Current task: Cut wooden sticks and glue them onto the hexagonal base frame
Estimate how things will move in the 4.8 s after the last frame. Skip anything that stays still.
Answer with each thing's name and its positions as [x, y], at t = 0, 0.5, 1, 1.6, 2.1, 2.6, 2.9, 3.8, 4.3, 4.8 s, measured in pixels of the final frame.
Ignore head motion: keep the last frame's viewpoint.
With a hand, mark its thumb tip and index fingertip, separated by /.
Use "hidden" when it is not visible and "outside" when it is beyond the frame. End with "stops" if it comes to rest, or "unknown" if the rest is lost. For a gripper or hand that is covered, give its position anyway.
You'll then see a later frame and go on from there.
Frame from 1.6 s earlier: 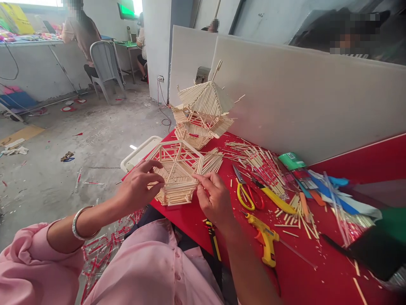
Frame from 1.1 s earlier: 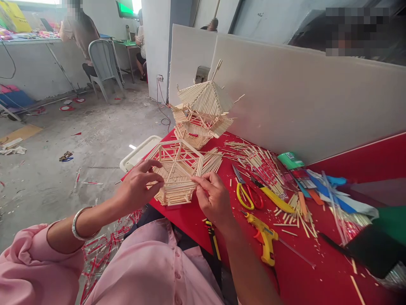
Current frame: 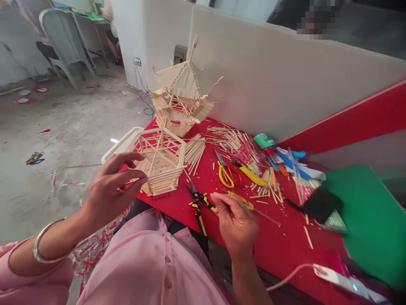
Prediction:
thin wooden stick: [202, 195] [215, 188] [217, 178] [223, 180] [224, 186] [221, 186] stops
black and yellow cutting pliers: [200, 204] [200, 213] [222, 225] [217, 212] [217, 212] [225, 223] [227, 222] [216, 214] [216, 215] [224, 222]
left hand: [144, 177]/[149, 181] [209, 197]/[203, 200] [213, 187]/[206, 189] [215, 190]/[210, 192] [215, 192]/[203, 204] [211, 193]/[207, 199] [212, 191]/[209, 198] [208, 193]/[202, 204] [213, 193]/[201, 203] [211, 191]/[208, 198]
right hand: [214, 200]/[210, 197] [204, 230]/[212, 203] [227, 253]/[214, 214] [222, 234]/[219, 200] [225, 237]/[218, 199] [232, 249]/[216, 219] [233, 248]/[218, 219] [219, 236]/[218, 202] [220, 238]/[219, 202] [228, 248]/[215, 216]

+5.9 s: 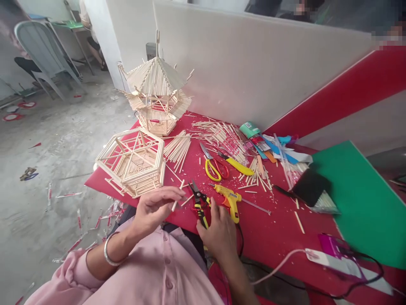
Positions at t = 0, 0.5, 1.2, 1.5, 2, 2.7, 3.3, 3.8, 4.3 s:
thin wooden stick: [178, 195] [122, 154] [138, 175] [138, 175] [140, 175] [140, 175] [140, 175] [140, 176] [137, 177]
black and yellow cutting pliers: [200, 204] [190, 199] stops
yellow hot glue gun: [231, 198] [229, 198] [221, 185] [203, 172] [188, 165] [189, 162] [183, 163] [191, 162] [168, 165]
left hand: [174, 201]/[181, 201] [122, 173]/[133, 137] [137, 168]/[135, 171] [136, 170]/[136, 173] [139, 171]/[138, 175] [137, 172]/[136, 178] [138, 172]/[137, 177] [137, 172]/[138, 177] [138, 167]/[138, 171]
right hand: [202, 217]/[213, 198] [230, 203]/[236, 201] [218, 197]/[219, 192] [201, 190]/[203, 179] [180, 179]/[192, 174] [180, 175]/[193, 171] [176, 175]/[192, 170] [182, 174]/[199, 165] [163, 176]/[179, 165]

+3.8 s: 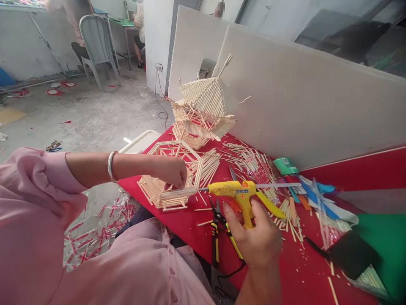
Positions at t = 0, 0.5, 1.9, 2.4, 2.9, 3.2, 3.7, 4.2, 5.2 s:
thin wooden stick: [179, 191] [175, 192] [168, 190] [168, 190] [174, 190] [178, 191] stops
yellow hot glue gun: [237, 194] [215, 192] [196, 188] [198, 188] [218, 191] [230, 193] [230, 193] [232, 193] [232, 196]
left hand: [177, 187]/[177, 192] [179, 182]/[178, 186] [174, 178]/[173, 181] [175, 182]/[177, 184] [176, 185]/[177, 187] [177, 186]/[178, 190] stops
right hand: [225, 204]/[240, 197] [206, 202]/[222, 192] [199, 195]/[206, 187] [199, 196]/[207, 189] [216, 199]/[225, 194] [226, 199]/[236, 195] [229, 200]/[239, 197] [229, 200]/[240, 197] [215, 207]/[233, 203]

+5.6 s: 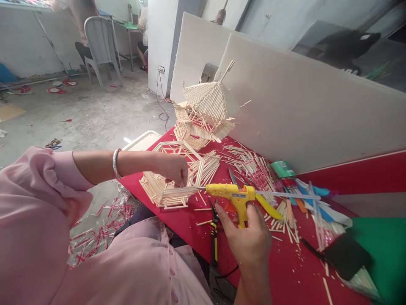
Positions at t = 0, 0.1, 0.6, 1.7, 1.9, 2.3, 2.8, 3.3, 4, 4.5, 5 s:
right hand: [217, 205]/[236, 203] [218, 206]/[236, 203] [220, 202]/[238, 198] [224, 201]/[239, 196] [224, 201]/[239, 196] [228, 202]/[239, 197] [227, 202]/[238, 197] [226, 202]/[236, 197] [226, 202]/[236, 196] [229, 203]/[239, 198] [225, 202]/[242, 198]

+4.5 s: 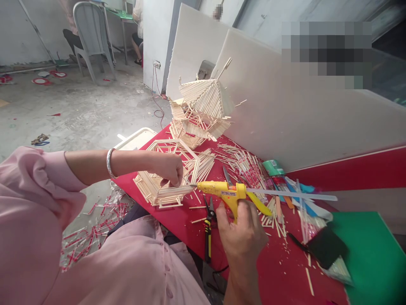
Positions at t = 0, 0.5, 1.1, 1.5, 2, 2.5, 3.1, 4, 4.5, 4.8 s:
yellow hot glue gun: [226, 192] [231, 194] [227, 192] [247, 215] [253, 239] stops
left hand: [175, 186]/[175, 190] [175, 186]/[175, 190] [175, 185]/[175, 189] [175, 185]/[173, 188] [175, 183]/[172, 187] [176, 184]/[174, 189] [176, 184]/[175, 189] [168, 192]/[170, 190] [166, 196]/[170, 191] [164, 193]/[171, 192]
right hand: [223, 201]/[233, 196] [219, 201]/[236, 196] [211, 203]/[226, 199] [242, 222]/[245, 219] [250, 247]/[255, 251] [201, 195]/[201, 185] [185, 188]/[185, 183] [181, 191]/[182, 178] [180, 189]/[181, 184] [180, 188]/[182, 185]

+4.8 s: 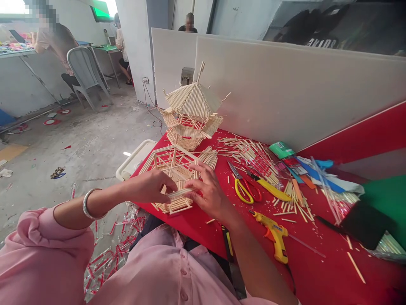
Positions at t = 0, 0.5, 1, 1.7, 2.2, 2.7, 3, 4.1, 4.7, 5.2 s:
left hand: [169, 199]/[176, 197] [166, 191]/[175, 196] [166, 190]/[175, 196] [167, 189]/[177, 197] [165, 191]/[177, 196] [166, 189]/[178, 195] [168, 189]/[177, 195] [167, 174]/[171, 174] [130, 173]/[147, 176] [153, 209]/[154, 195]
right hand: [184, 192]/[186, 188] [183, 192]/[186, 189] [183, 192]/[186, 188] [184, 193]/[186, 188] [184, 193]/[187, 189] [184, 193]/[186, 189] [184, 192]/[186, 189] [200, 194]/[200, 179] [188, 210]/[192, 192] [206, 187]/[202, 172]

